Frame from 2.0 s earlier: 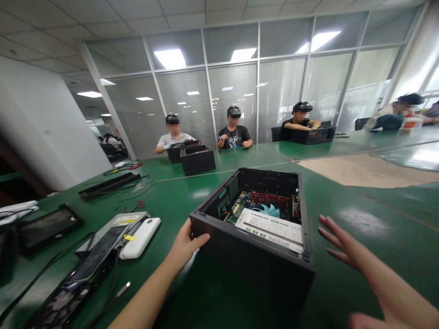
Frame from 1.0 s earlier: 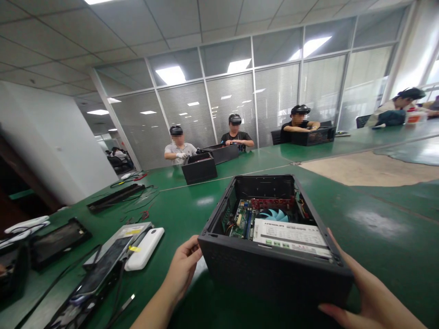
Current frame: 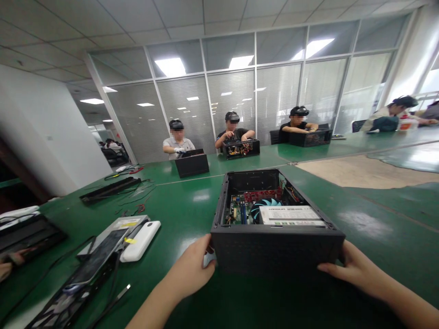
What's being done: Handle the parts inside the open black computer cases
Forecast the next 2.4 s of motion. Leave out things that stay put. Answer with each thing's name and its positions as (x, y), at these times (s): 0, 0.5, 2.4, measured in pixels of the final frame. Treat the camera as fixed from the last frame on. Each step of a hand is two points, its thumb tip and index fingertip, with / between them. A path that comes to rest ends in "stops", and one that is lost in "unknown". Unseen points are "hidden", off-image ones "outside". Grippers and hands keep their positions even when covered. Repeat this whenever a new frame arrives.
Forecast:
open black computer case with teal fan: (273, 225) (273, 225) (193, 179)
left hand: (215, 262)/(222, 243) (226, 254)/(226, 238) unknown
right hand: (322, 263)/(314, 229) (322, 263)/(316, 234) (207, 209)/(200, 197)

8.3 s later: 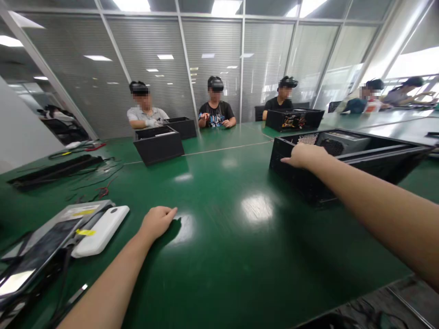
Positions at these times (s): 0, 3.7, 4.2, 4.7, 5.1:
open black computer case with black-and-yellow power supply label: (340, 166) hidden (249, 239) (187, 170) (165, 144)

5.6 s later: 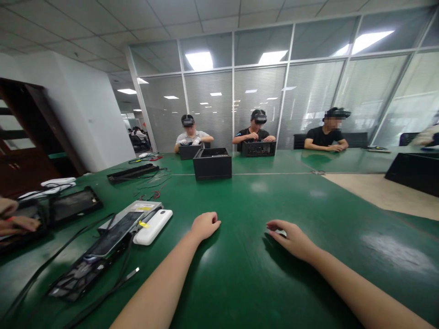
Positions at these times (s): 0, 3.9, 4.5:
left hand: (219, 221)/(215, 224) (231, 208)/(230, 211) (227, 220)/(225, 217)
right hand: (273, 232)/(268, 227) (293, 206)/(293, 203) (280, 223)/(278, 218)

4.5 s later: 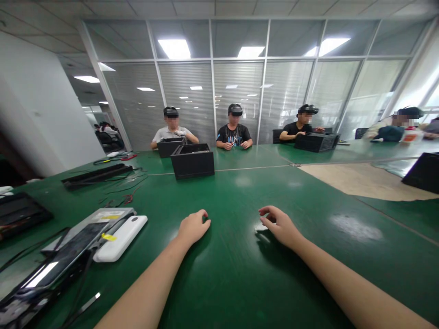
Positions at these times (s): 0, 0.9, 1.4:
right hand: (263, 219)/(261, 213) (268, 216)/(270, 203) (267, 218)/(267, 206)

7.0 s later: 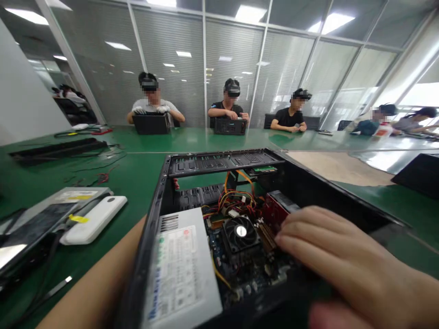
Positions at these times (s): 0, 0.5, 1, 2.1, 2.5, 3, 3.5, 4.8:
open black computer case with red graphics card: (240, 242) (262, 218) (231, 207) (174, 135) stops
open black computer case with grey power supply: (418, 174) (418, 174) (418, 174) (418, 174) (418, 174) (418, 174) (418, 174) (340, 172)

